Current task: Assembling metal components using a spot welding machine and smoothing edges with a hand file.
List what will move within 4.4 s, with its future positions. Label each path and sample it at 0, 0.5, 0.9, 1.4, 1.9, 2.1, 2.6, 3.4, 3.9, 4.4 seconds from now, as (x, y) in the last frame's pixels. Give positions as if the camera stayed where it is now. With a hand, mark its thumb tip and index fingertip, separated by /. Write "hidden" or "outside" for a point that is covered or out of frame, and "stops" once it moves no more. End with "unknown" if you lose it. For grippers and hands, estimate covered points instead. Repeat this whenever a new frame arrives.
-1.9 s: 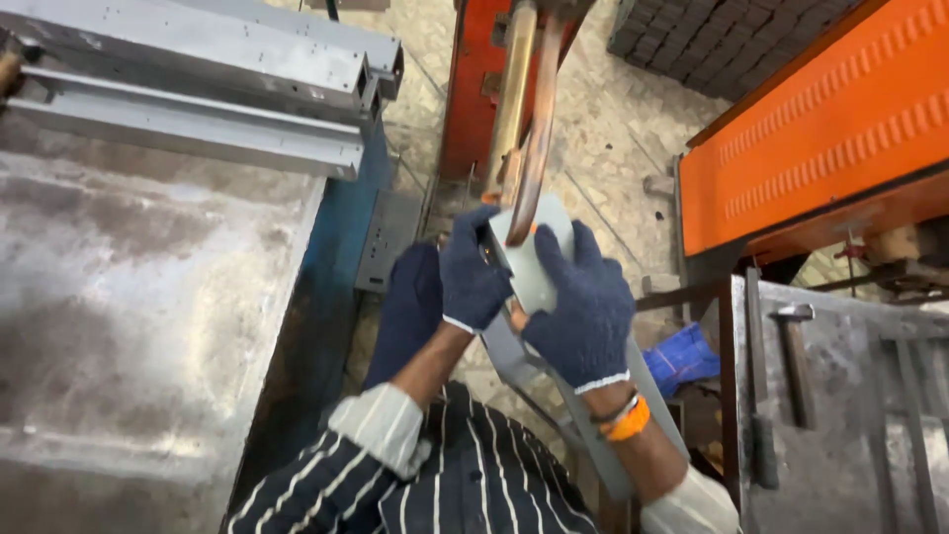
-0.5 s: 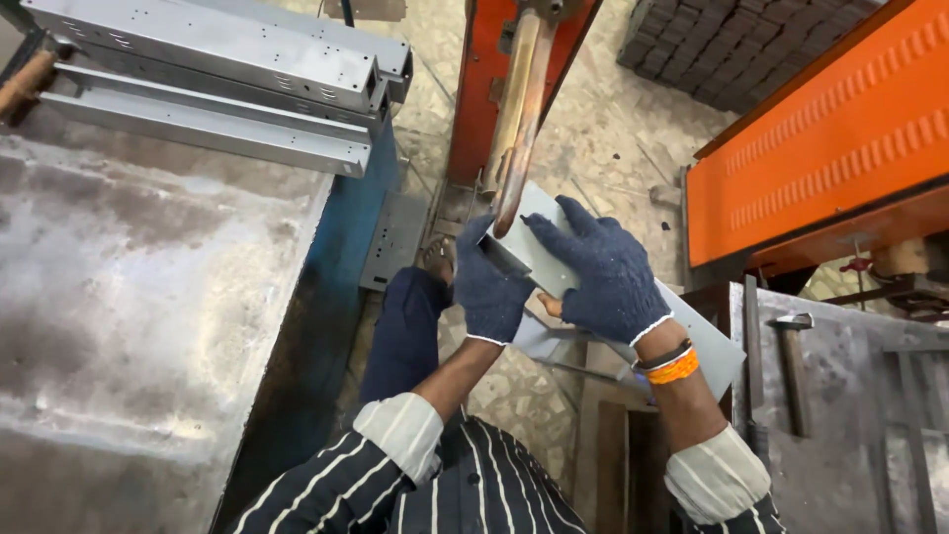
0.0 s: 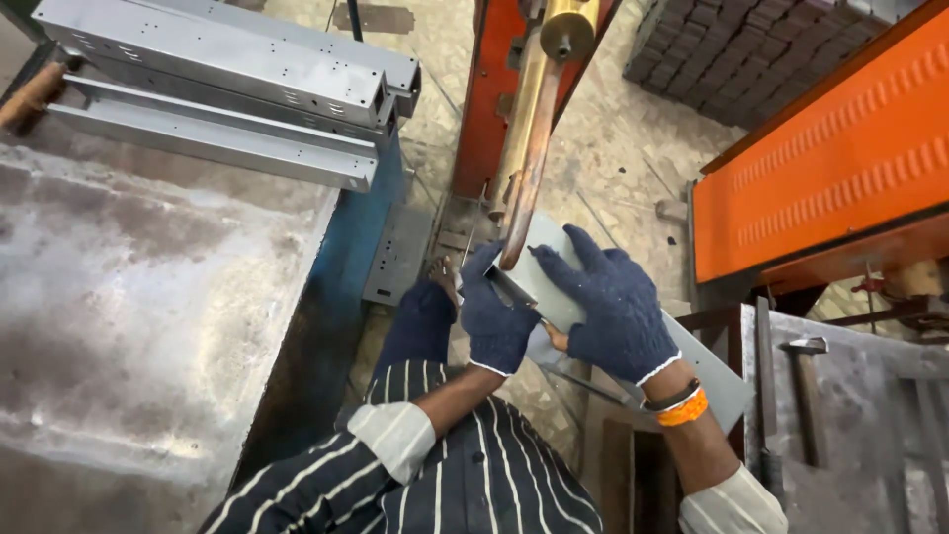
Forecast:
grey sheet-metal frame assembly: (608, 334) (584, 354) (537, 372) (523, 358) (559, 445) (573, 464) (589, 440) (513, 340) (532, 356) (553, 385)
small flat metal strip: hidden hidden hidden hidden hidden hidden (467, 281) (600, 348) (590, 369) (611, 399)
left hand: (539, 288)/(493, 245) (523, 279)/(498, 227) (521, 291)/(501, 236) (506, 285)/(506, 230) (515, 373)/(516, 303) (496, 352)/(513, 323) (447, 278)/(451, 290) (605, 327)/(601, 322) (585, 340)/(577, 345) (606, 388)/(600, 377)
right hand: (552, 327)/(535, 249) (531, 326)/(537, 242) (509, 337)/(537, 259) (502, 322)/(581, 256) (526, 399)/(582, 337) (523, 427)/(569, 354) (545, 414)/(586, 334) (593, 367)/(609, 320) (587, 396)/(599, 381) (599, 424)/(618, 405)

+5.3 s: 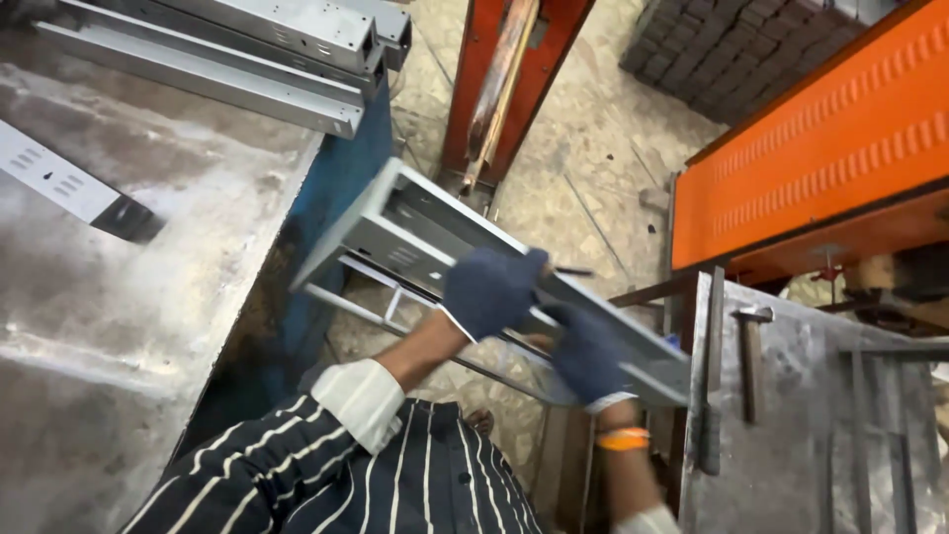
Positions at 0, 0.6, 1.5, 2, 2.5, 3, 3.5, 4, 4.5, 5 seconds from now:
grey sheet-metal frame assembly: (482, 289) (427, 284) (389, 350) (372, 280) (395, 241) (399, 233) (390, 253) (390, 258) (410, 247) (412, 239)
small flat metal strip: (569, 271) (348, 116) (432, 238) (392, 182) (429, 139) (424, 117) (425, 203) (447, 249) (525, 195) (522, 180)
left hand: (532, 281)/(540, 262) (316, 138)/(317, 136) (406, 243)/(403, 267) (360, 184)/(366, 214) (401, 134)/(396, 162) (397, 121)/(397, 149) (400, 199)/(395, 212) (422, 234)/(426, 202) (445, 177)/(444, 140) (447, 175)/(446, 139)
right hand: (537, 334)/(552, 309) (481, 333)/(490, 313) (502, 322)/(493, 294) (437, 284)/(487, 217) (449, 228)/(508, 168) (464, 222)/(505, 163) (456, 227)/(518, 178) (434, 252)/(441, 248) (531, 210)/(533, 192) (522, 167)/(515, 158)

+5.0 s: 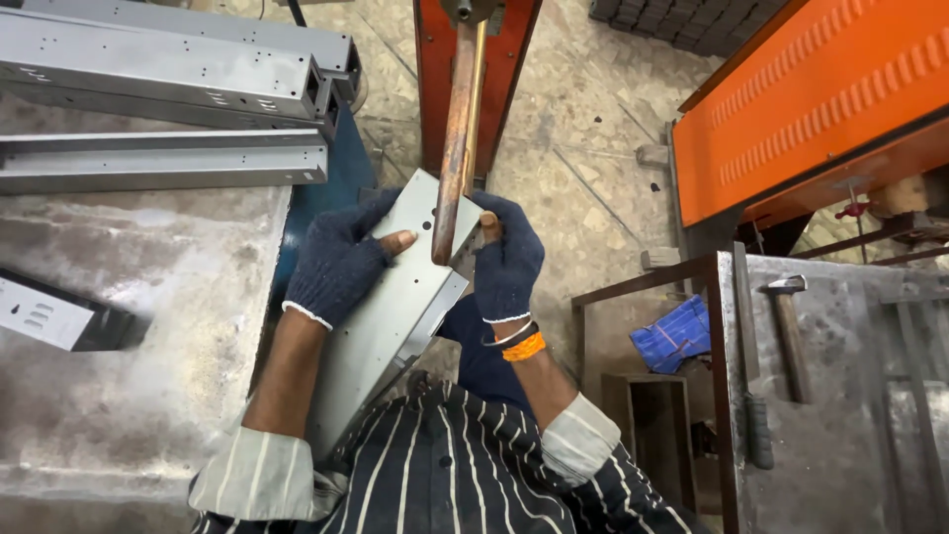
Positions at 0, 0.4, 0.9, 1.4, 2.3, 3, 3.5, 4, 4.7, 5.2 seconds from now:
grey sheet-metal frame assembly: (389, 311) (379, 314) (387, 310) (378, 318) (377, 326) (366, 332) (368, 333) (369, 331) (378, 328) (376, 334)
small flat metal strip: (490, 227) (483, 218) hidden hidden (464, 255) (459, 270) (456, 273) hidden hidden hidden
left hand: (410, 236)/(402, 195) (408, 235)/(400, 199) (401, 231)/(391, 194) (393, 240)/(386, 210) (387, 248)/(374, 222) (393, 254)/(383, 231) (392, 255)/(382, 232) (389, 254)/(381, 226) (389, 254)/(376, 226) (389, 255)/(381, 234)
right hand: (487, 210)/(478, 200) (471, 256)/(471, 197) (429, 244)/(470, 191) (429, 258)/(462, 207) (445, 267)/(458, 221) (457, 241)/(456, 230) (464, 243)/(462, 230) (425, 286)/(454, 221) stops

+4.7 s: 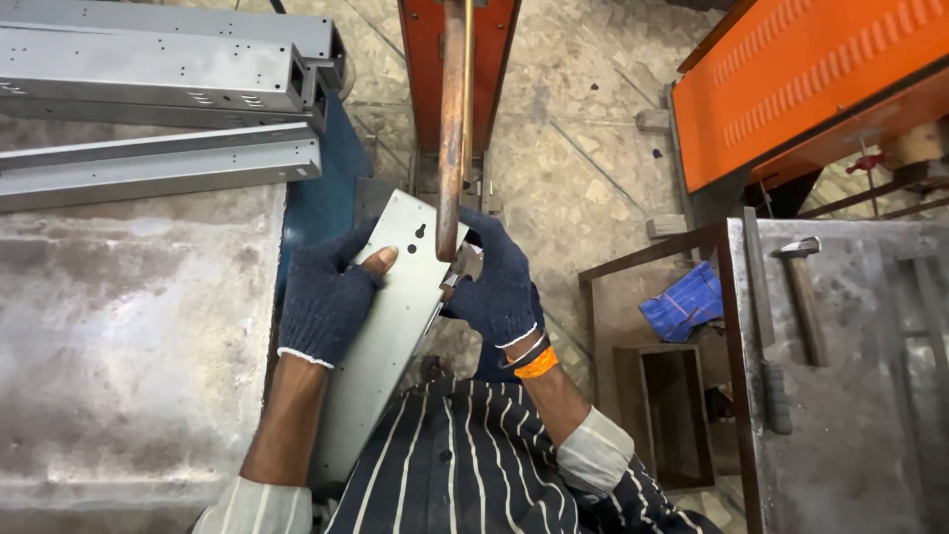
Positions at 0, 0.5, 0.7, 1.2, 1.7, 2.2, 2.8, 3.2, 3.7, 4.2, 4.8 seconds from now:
grey sheet-metal frame assembly: (389, 329) (386, 335) (387, 333) (393, 299) (336, 302) (322, 305) (343, 335) (353, 382) (363, 411) (423, 403) (487, 387)
small flat metal strip: hidden hidden hidden hidden hidden hidden hidden hidden (514, 286) (508, 330) (611, 309)
left hand: (394, 252)/(379, 223) (394, 254)/(384, 231) (399, 252)/(388, 223) (409, 215)/(402, 187) (411, 211)/(384, 186) (407, 217)/(379, 200) (388, 220)/(378, 247) (368, 267)/(373, 296) (372, 297)/(388, 307) (505, 336)/(496, 317) (615, 334)/(597, 350)
right hand: (430, 282)/(457, 215) (436, 286)/(459, 219) (440, 276)/(463, 217) (470, 238)/(480, 188) (434, 297)/(475, 231) (443, 315)/(471, 245) (484, 291)/(483, 255) (491, 318)/(477, 289) (536, 299)/(538, 290) (539, 329)/(533, 320) (619, 409)/(614, 389)

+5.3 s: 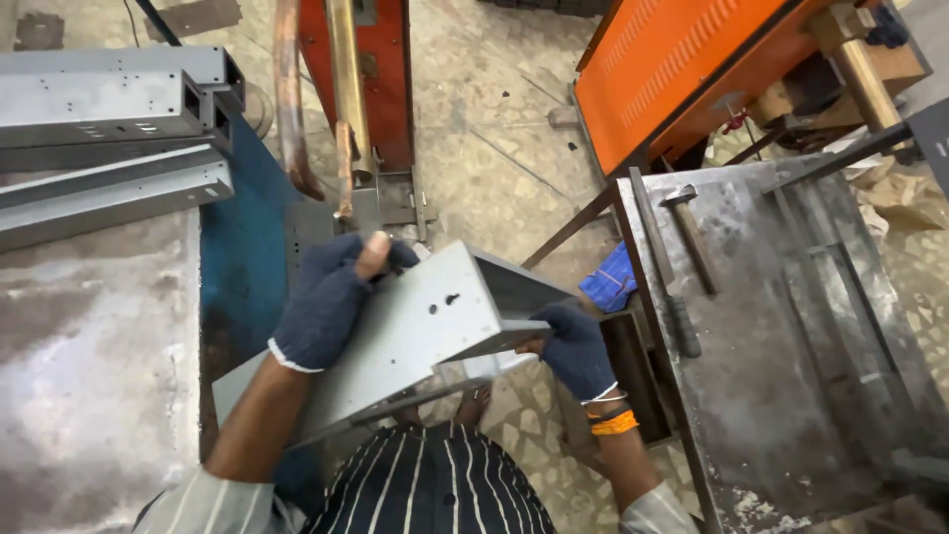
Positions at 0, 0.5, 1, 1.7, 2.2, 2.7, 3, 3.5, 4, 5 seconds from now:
grey sheet-metal frame assembly: (415, 341) (477, 360) (644, 375) (816, 388) (820, 362) (838, 363) (863, 352) (834, 301) stops
small flat metal strip: (435, 260) (337, 260) (460, 269) (586, 288) (611, 287) (640, 293) (635, 296) (587, 291) (445, 288) hidden
long flat hand file: (661, 260) (661, 260) (661, 260) (661, 260) (661, 260) (661, 260) (661, 260) (659, 253) (640, 253) (322, 218)
left hand: (386, 238)/(409, 267) (353, 272)/(373, 247) (473, 278)/(489, 275) (592, 304)/(596, 310) (624, 297)/(613, 315) (654, 298)/(637, 320) (648, 305)/(635, 319) (599, 301)/(597, 311) (458, 299)/(462, 305) (226, 185)/(250, 203)
right hand: (518, 349)/(531, 325) (511, 380)/(536, 352) (646, 365)/(682, 358) (883, 269)/(927, 291) (888, 241)/(918, 252) (907, 240)/(940, 249) (909, 240)/outside (658, 316)/(679, 295) (620, 311)/(630, 312) (458, 258)/(449, 219)

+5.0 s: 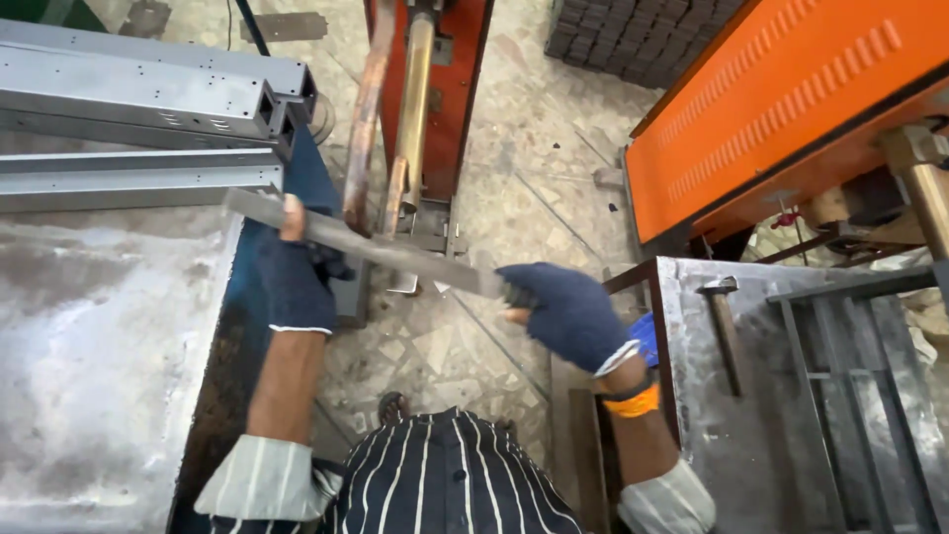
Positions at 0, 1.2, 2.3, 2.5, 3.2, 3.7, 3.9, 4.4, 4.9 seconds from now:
small flat metal strip: hidden (224, 256) (246, 266) (203, 258) (233, 243) (216, 234) (260, 228) (210, 228) (209, 226)
long flat hand file: (378, 249) (324, 264) (334, 270) (292, 265) (318, 242) (298, 231) (344, 227) (299, 223) (301, 221)
left hand: (299, 206)/(315, 225) (245, 227)/(247, 250) (290, 247)/(279, 270) (237, 238)/(227, 265) (263, 219)/(259, 243) (235, 211)/(238, 243) (280, 206)/(277, 241) (237, 204)/(244, 225) (237, 200)/(249, 235)
right hand: (503, 316)/(501, 276) (434, 313)/(436, 274) (447, 314)/(452, 281) (406, 316)/(411, 285) (441, 290)/(448, 257) (418, 277)/(423, 244) (478, 279)/(482, 241) (427, 268)/(436, 230) (425, 260)/(435, 227)

